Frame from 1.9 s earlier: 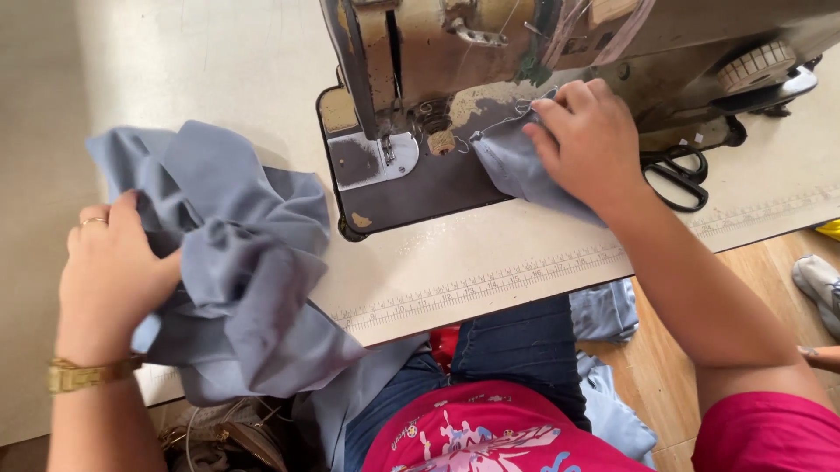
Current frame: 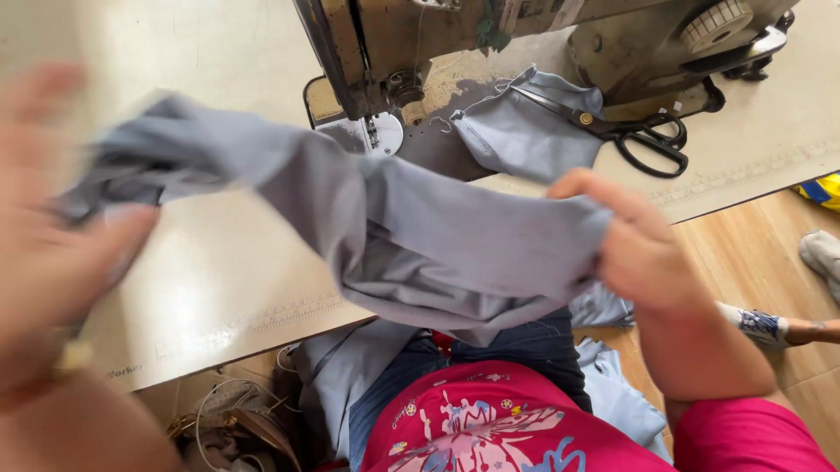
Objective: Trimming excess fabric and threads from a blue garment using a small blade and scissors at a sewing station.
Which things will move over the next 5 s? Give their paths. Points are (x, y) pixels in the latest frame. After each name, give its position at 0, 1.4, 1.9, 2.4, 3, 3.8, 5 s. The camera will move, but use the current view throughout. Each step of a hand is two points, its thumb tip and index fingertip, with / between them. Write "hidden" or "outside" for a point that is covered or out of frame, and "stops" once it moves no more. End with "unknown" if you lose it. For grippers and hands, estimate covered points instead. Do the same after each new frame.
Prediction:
large blue garment: (354, 216) (230, 239) (233, 240) (245, 241) (232, 240) (222, 251) (221, 255)
left hand: (134, 247)/(130, 185) (89, 254)/(73, 163) (297, 216)/(249, 157) (191, 176)/(223, 155) (189, 172)/(215, 145) (177, 164)/(199, 135) (168, 155)/(186, 129)
right hand: (585, 216)/(556, 213) (452, 274)/(440, 258) (401, 260)/(386, 199) (325, 250)/(301, 193) (266, 166)/(272, 169) (231, 203)/(239, 211) (206, 237)/(201, 234)

